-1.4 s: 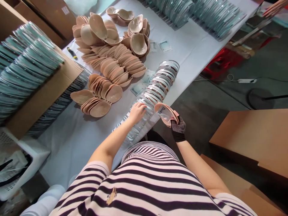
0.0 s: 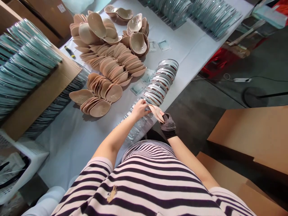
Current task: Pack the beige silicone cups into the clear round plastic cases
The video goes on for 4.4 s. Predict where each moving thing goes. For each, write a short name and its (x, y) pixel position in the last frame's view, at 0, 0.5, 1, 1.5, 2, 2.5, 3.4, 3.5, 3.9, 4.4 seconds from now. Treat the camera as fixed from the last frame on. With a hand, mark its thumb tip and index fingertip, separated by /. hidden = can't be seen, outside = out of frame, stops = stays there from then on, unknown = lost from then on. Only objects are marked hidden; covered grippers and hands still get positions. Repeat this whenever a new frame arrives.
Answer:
beige silicone cup pair with packet: (157, 113) (152, 110) (152, 109) (152, 109) (153, 109) (151, 109) hidden hidden hidden hidden
beige silicone cup pair: (108, 101) (108, 101) (108, 101) (108, 101) (108, 101) (108, 101) (109, 99) (109, 99) (111, 96) (122, 114)
left hand: (150, 111)/(148, 109) (149, 114)/(149, 110) (150, 115)/(150, 112) (150, 114)/(149, 113) (150, 113)/(149, 109) (150, 110)/(148, 108) (111, 103)/(108, 99) (112, 103)/(110, 100) (114, 100)/(116, 99) (118, 111)/(121, 114)
right hand: (161, 119)/(160, 112) (153, 109)/(151, 105) (155, 113)/(155, 112) (154, 110)/(154, 110) (153, 110)/(152, 110) (151, 109)/(151, 113) (124, 91)/(125, 89) (120, 92)/(122, 92) (118, 98)/(114, 97) (123, 107)/(124, 108)

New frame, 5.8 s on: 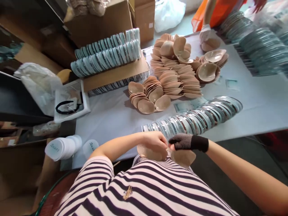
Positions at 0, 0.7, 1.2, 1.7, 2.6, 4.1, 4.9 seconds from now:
beige silicone cup pair: (167, 154) (179, 149) (183, 151) (170, 135) (165, 124) (206, 148) (192, 147)
small clear printed packet: hidden hidden hidden hidden (176, 108) (198, 148) hidden
left hand: (165, 148)/(165, 150) (174, 140)/(168, 143) (172, 144)/(170, 144) (165, 122)/(171, 131) (154, 118)/(161, 122) (177, 133)/(178, 133) (175, 136)/(176, 132)

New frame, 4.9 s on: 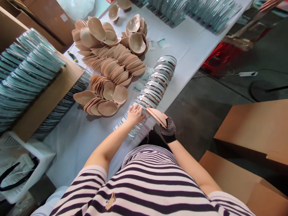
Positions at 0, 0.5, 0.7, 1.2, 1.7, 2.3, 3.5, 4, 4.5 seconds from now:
beige silicone cup pair: (157, 116) (150, 119) (150, 114) (147, 111) (149, 112) (149, 112) hidden hidden hidden
beige silicone cup pair: (114, 102) (114, 102) (114, 102) (114, 102) (114, 102) (114, 102) (117, 100) (115, 101) (131, 125)
left hand: (145, 116)/(144, 112) (143, 113)/(142, 114) (144, 116)/(143, 115) (143, 121)/(143, 118) (144, 119)/(143, 117) (145, 115)/(146, 111) (116, 103)/(117, 104) (112, 102)/(114, 106) (125, 119)/(127, 122)
right hand: (161, 121)/(162, 114) (154, 126)/(154, 116) (153, 120)/(153, 113) (147, 112)/(149, 108) (153, 116)/(152, 115) (150, 114)/(148, 113) (115, 99)/(117, 101) (113, 103)/(115, 102) (129, 113)/(128, 116)

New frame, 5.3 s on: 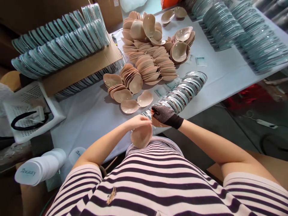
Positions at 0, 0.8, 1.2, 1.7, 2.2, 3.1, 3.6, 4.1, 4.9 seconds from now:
beige silicone cup pair: (148, 129) (158, 133) (155, 132) (146, 130) (150, 122) (151, 110) (148, 109) (133, 115) (142, 124)
small clear printed packet: hidden hidden hidden hidden hidden hidden (157, 93) (154, 85) (142, 124)
left hand: (150, 123)/(150, 126) (155, 133)/(155, 135) (155, 129)/(152, 131) (147, 125)/(148, 124) unknown
right hand: (152, 113)/(151, 113) (157, 125)/(156, 128) (155, 127)/(153, 127) (154, 131)/(154, 130) (158, 108)/(158, 107) (156, 92)/(156, 90) (158, 91)/(158, 89) (154, 86)/(155, 86) (146, 126)/(148, 118)

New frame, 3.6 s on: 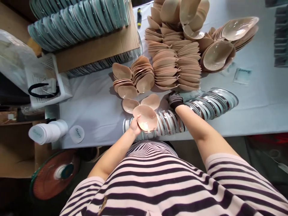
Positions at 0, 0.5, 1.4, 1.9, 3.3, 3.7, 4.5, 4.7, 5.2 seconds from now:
beige silicone cup pair: (146, 118) (130, 119) (135, 130) (150, 145) (156, 141) (149, 139) (149, 138) stops
small clear printed packet: (166, 99) (164, 91) (134, 130) (146, 147) hidden hidden hidden hidden hidden
left hand: (141, 115)/(145, 112) (125, 115)/(131, 113) (132, 124)/(134, 124) (142, 139)/(145, 134) (148, 135)/(148, 129) (145, 131)/(145, 129) (144, 130)/(145, 127) (144, 128)/(144, 125) (143, 129)/(146, 125)
right hand: (168, 98)/(170, 94) (163, 93)/(166, 93) (138, 135)/(143, 127) (155, 152)/(157, 144) (157, 149)/(163, 145) (147, 147)/(153, 141) (148, 147)/(154, 140) (147, 146)/(153, 139) (147, 144)/(152, 137)

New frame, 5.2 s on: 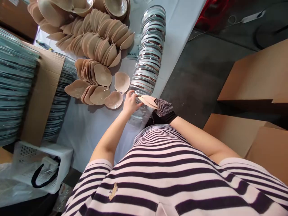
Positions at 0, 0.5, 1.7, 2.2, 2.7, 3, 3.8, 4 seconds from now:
beige silicone cup pair: (148, 101) (143, 98) hidden (142, 99) (141, 99) (143, 99) hidden hidden
left hand: (140, 103)/(138, 97) (142, 105)/(139, 95) (143, 104)/(140, 99) (140, 101)/(138, 98) (138, 98)/(137, 100) (138, 99)/(140, 101) (140, 95)/(140, 96) (140, 95)/(139, 97)
right hand: (154, 106)/(151, 98) (145, 101)/(145, 96) unknown

